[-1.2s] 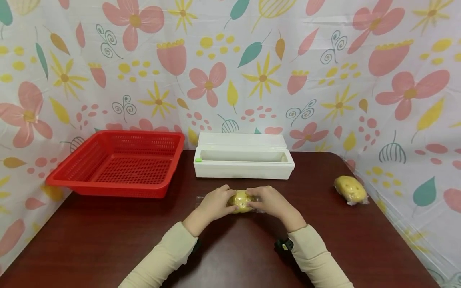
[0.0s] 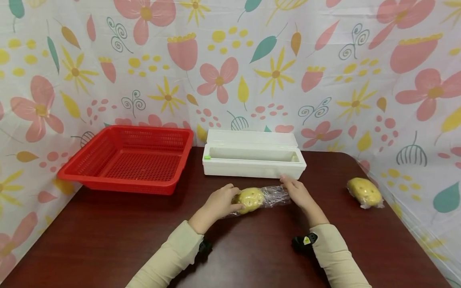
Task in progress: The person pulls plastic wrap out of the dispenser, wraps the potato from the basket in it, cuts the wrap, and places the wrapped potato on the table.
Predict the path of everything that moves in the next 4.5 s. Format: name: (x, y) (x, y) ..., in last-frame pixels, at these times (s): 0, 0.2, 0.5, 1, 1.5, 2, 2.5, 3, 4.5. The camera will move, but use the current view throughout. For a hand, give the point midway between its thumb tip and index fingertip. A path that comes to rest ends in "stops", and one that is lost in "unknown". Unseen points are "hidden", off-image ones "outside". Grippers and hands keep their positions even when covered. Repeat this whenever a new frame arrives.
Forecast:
right hand: (288, 178) (288, 180) (289, 185) (287, 196) (287, 190) (285, 187) (281, 187) (275, 186) (269, 195)

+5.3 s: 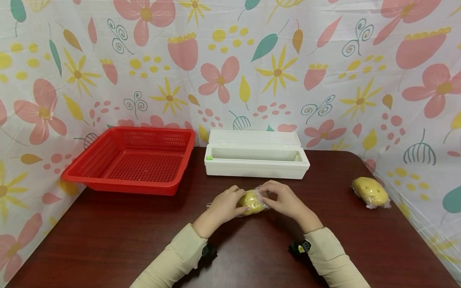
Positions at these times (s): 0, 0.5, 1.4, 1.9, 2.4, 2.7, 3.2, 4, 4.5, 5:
clear plastic wrap sheet: (254, 201) (255, 201) (255, 201) (255, 201) (255, 202) (253, 202) (242, 203) (235, 202) (236, 197) (236, 197)

